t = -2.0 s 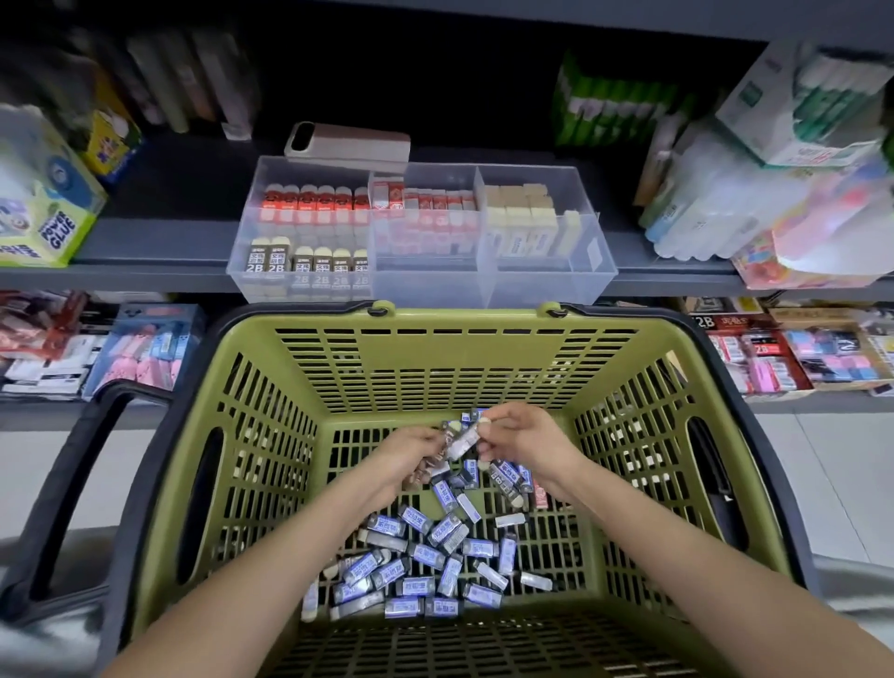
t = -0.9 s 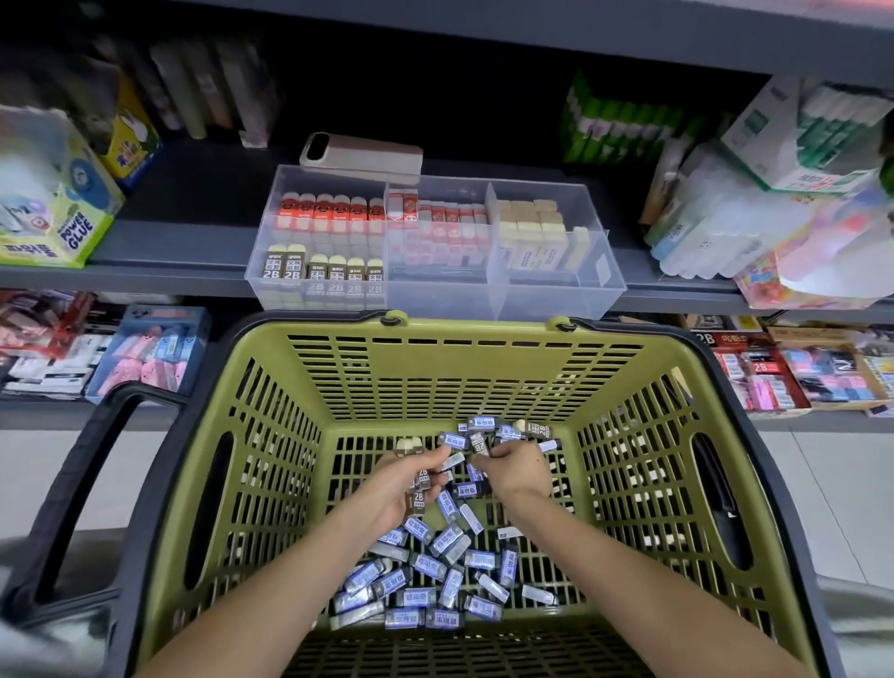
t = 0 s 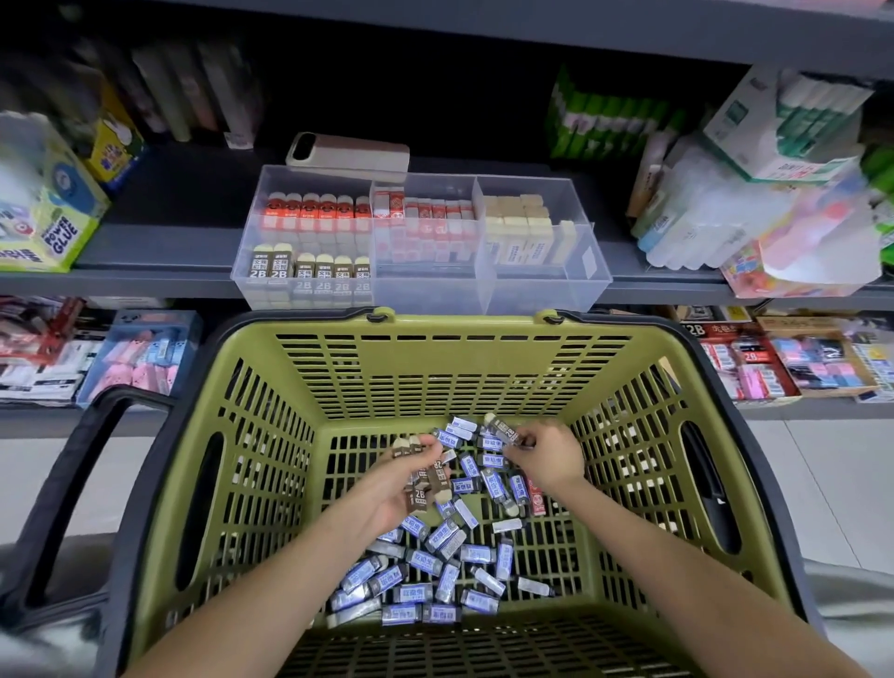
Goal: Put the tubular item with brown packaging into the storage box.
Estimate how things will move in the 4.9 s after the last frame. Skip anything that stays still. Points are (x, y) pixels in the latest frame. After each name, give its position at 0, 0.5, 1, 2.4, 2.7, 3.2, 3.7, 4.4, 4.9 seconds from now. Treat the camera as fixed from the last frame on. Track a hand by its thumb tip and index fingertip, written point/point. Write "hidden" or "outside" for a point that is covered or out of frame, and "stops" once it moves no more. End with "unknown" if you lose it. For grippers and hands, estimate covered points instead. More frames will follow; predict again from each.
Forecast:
bunch of brown 2B tubes: (420, 474) (421, 465) (383, 436) (167, 284) (174, 284) (161, 267) (191, 284) (190, 279) (181, 264)
brown 2B tube: (501, 429) (437, 463) hidden hidden hidden hidden hidden hidden hidden
brown 2B tube: hidden hidden (492, 501) (311, 265) (311, 265) (305, 264) (298, 262) stops
brown 2B tube: hidden hidden hidden hidden hidden (179, 247) (326, 249) (319, 261) (318, 262)
left hand: (451, 449)/(430, 440) (454, 453)/(445, 436) (431, 429)/(423, 407) (193, 229)/(201, 242) (194, 228)/(208, 241) (179, 202)/(214, 222) (205, 241)/(223, 243) (204, 248)/(228, 237) (207, 226)/(215, 233)
right hand: (501, 444)/(511, 440) (452, 490)/(453, 475) (487, 520)/(501, 502) (306, 238)/(300, 239) (318, 251)/(312, 247) (186, 250)/(214, 261) (315, 247)/(363, 270) (314, 260)/(306, 234) (188, 274)/(221, 257)

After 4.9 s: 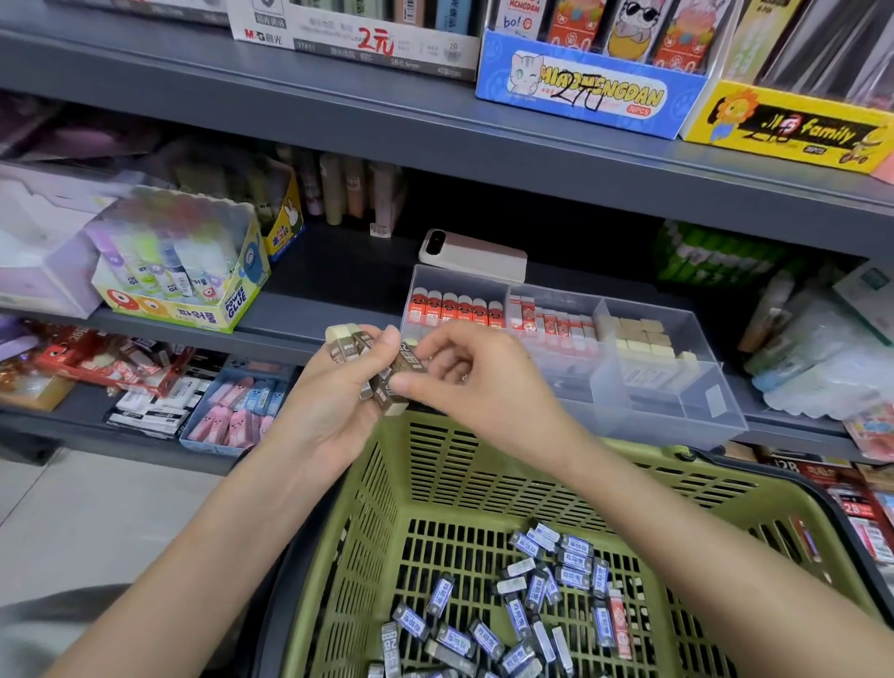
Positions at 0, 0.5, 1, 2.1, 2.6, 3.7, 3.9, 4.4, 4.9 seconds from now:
brown 2B tube: (407, 362) (498, 351) (479, 366) (477, 367) hidden hidden hidden hidden hidden
brown 2B tube: hidden hidden (397, 352) (492, 368) hidden hidden hidden hidden hidden
brown 2B tube: hidden hidden hidden (381, 390) (391, 377) (406, 353) stops
brown 2B tube: hidden hidden hidden hidden hidden (382, 344) (436, 327) (428, 351) (430, 350)
left hand: (399, 335)/(398, 338) (410, 345)/(410, 344) (403, 334)/(429, 335) (396, 347)/(396, 334) (397, 328)/(395, 315) (385, 325)/(405, 307) (398, 337)/(400, 314) (396, 368)/(402, 330) (397, 367)/(404, 330)
right hand: (385, 380)/(407, 365) (482, 334)/(501, 331) (475, 351)/(466, 341) (473, 353)/(487, 349) (377, 398)/(391, 398) (376, 362)/(383, 359) (425, 344)/(437, 323) (449, 351)/(430, 331) (430, 357)/(439, 333)

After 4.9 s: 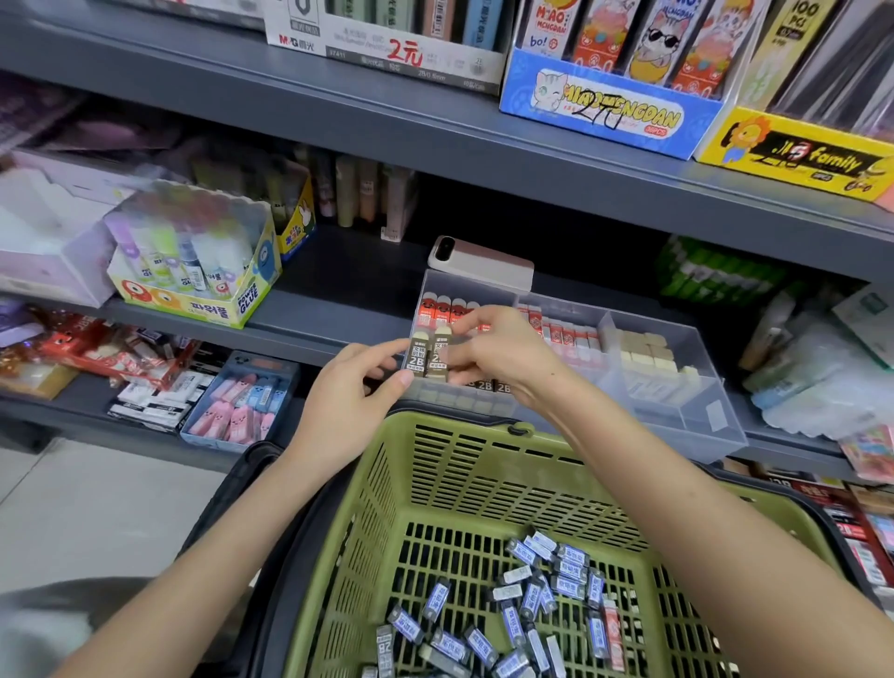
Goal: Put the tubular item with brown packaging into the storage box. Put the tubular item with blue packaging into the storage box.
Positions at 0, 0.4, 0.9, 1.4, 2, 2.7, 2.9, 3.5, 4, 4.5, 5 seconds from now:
bunch of brown and blue tubes: hidden hidden (444, 657) (438, 609) (384, 539) (446, 592) (427, 587) (369, 578) (371, 578) (398, 570) (457, 495)
brown 2B tube: hidden outside outside outside outside outside outside outside outside (481, 570) (506, 437)
brown 2B tube: (384, 650) (384, 650) (384, 650) (384, 650) (384, 650) (384, 650) (384, 650) (383, 650) outside (498, 597) (505, 479)
blue-labelled tube: hidden hidden hidden hidden hidden (481, 566) (460, 567) (391, 549) (383, 573) (422, 577) (474, 501)
left hand: (405, 369)/(414, 333) (406, 366)/(410, 331) (381, 506)/(383, 480) (453, 568)/(446, 503) (406, 506)/(424, 498) (495, 540)/(509, 540) (478, 546)/(478, 543) (414, 551)/(412, 503) (429, 558)/(416, 502) (457, 557)/(442, 535) (516, 478)/(529, 462)
right hand: (439, 361)/(448, 337) (437, 347)/(445, 335) outside/(465, 659) (445, 630)/(448, 639) outside/(426, 657) (458, 585)/(442, 552) (463, 583)/(466, 556) outside/(379, 612) outside/(364, 665) (475, 586)/(474, 565) (516, 454)/(511, 427)

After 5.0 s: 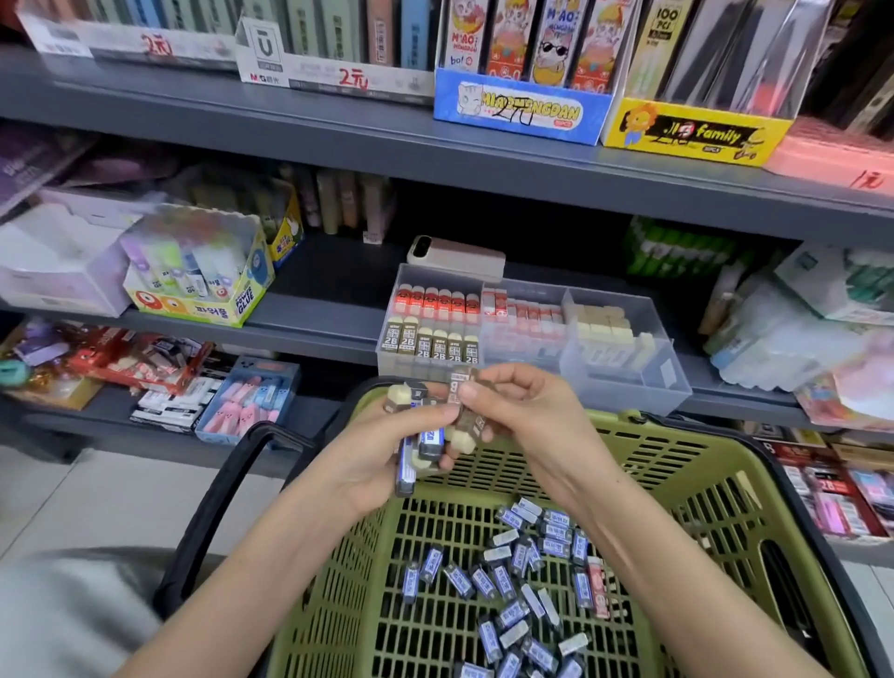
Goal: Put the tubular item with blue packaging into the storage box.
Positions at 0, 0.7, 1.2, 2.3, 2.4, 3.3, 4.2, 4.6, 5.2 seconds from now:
bunch of brown and blue tubes: (416, 433) (335, 367) (338, 370) (332, 360) (332, 361) (335, 357) (378, 370) (385, 365) (423, 339)
brown 2B tube: (458, 387) (425, 320) (424, 337) (423, 336) (423, 336) (423, 336) (423, 336) (423, 336) hidden
brown 2B tube: (468, 429) (364, 330) (365, 331) (446, 308) (444, 326) hidden (440, 337) stops
blue-labelled tube: (430, 438) (349, 368) (352, 371) (351, 362) (350, 363) (360, 346) (516, 367) hidden hidden
blue-labelled tube: hidden hidden hidden hidden hidden (355, 392) (379, 418) (380, 413) (436, 389)
left hand: (465, 416)/(476, 404) (372, 346)/(376, 339) (373, 346)/(377, 339) (377, 337)/(368, 330) (377, 340)/(367, 330) (358, 319)/(374, 326) (405, 348)/(414, 344) (409, 344)/(421, 338) (449, 317)/(458, 302)
right hand: (459, 393)/(464, 380) (433, 310)/(439, 328) (430, 326)/(433, 313) (451, 315)/(448, 296) (448, 332)/(443, 316) (347, 357)/(372, 357) (502, 363)/(528, 363) (506, 357)/(515, 377) (434, 356)/(457, 358)

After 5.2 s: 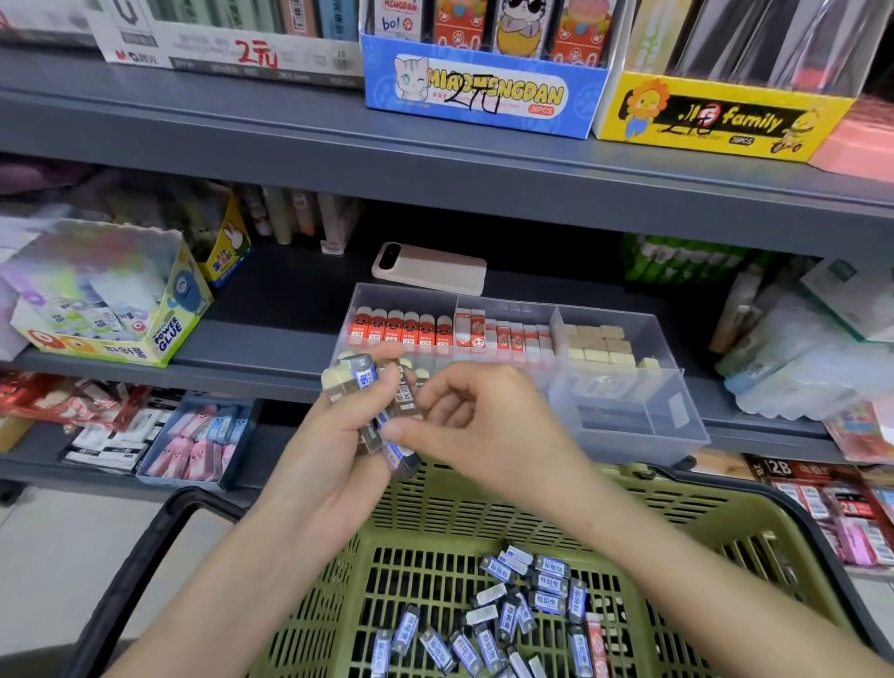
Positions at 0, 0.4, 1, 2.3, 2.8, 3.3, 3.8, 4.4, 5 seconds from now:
bunch of brown and blue tubes: (366, 403) (332, 409) (316, 399) (306, 390) hidden hidden hidden hidden hidden
blue-labelled tube: (397, 447) (414, 571) stops
brown 2B tube: (405, 391) (470, 330) (428, 385) (388, 386) (388, 386) hidden hidden hidden hidden
brown 2B tube: hidden (365, 423) (360, 412) (428, 384) (437, 381) stops
brown 2B tube: hidden hidden hidden hidden (311, 401) (315, 394) (346, 369) hidden hidden
blue-labelled tube: hidden hidden hidden hidden (330, 384) (300, 379) (271, 374) (374, 377) (514, 389)
left hand: (400, 373)/(413, 350) (368, 386)/(375, 355) (356, 383)/(372, 343) (345, 363)/(354, 351) (318, 349)/(383, 361) (306, 338)/(356, 340) (275, 364)/(281, 341) (369, 365)/(373, 353) (433, 402)/(430, 383)
right hand: (378, 429)/(413, 425) (470, 315)/(471, 330) (426, 359)/(422, 359) (435, 371)/(443, 380) (427, 347)/(432, 370) (313, 392)/(274, 359) (355, 369)/(347, 355) (373, 409)/(367, 364) (496, 386)/(508, 397)

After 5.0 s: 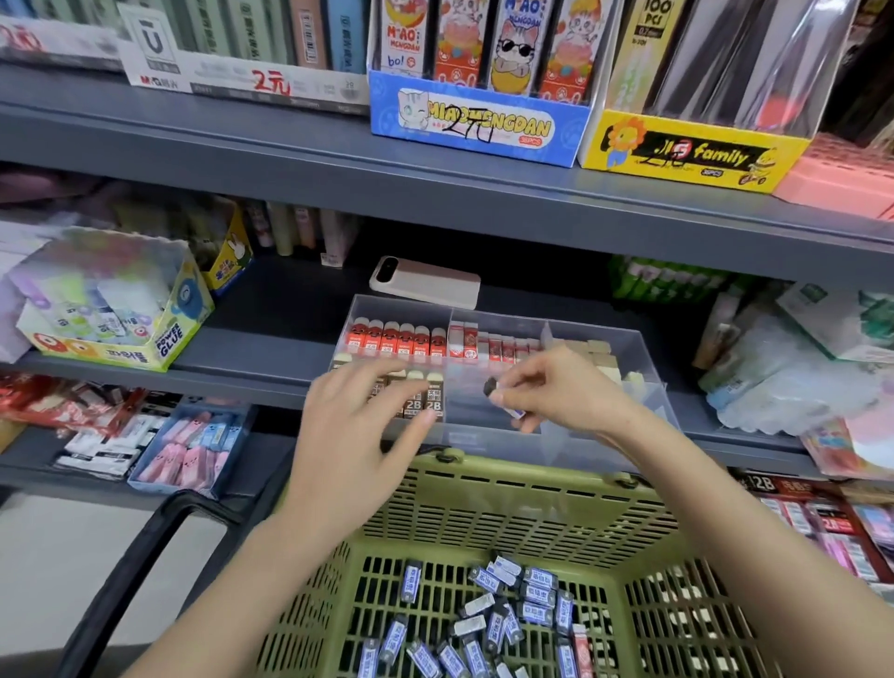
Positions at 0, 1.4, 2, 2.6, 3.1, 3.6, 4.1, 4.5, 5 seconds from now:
blue-labelled tube: (504, 398) hidden (463, 424) stops
red-labelled tube: (583, 651) (583, 651) (576, 656) (473, 617) (445, 601) (469, 642) (458, 554) (447, 468) (373, 401)
bunch of blue-labelled tubes: hidden hidden hidden hidden (518, 669) (501, 612) (478, 598) (417, 477) (353, 428)
blue-labelled tube: hidden hidden hidden hidden hidden (533, 619) (521, 579) (550, 408) (479, 399)
left hand: (427, 408)/(424, 390) (390, 452)/(393, 433) (455, 592)/(469, 583) (488, 594)/(496, 591) (473, 576)/(476, 578) (493, 563)/(505, 616) (519, 541)/(530, 554) (445, 421)/(483, 433) (352, 366)/(398, 362)
right hand: (487, 395)/(498, 406) (509, 474)/(497, 471) outside (503, 640)/(516, 640) outside/(507, 658) (503, 628)/(517, 619) (498, 581)/(508, 536) (556, 398)/(547, 372) (477, 398)/(476, 394)

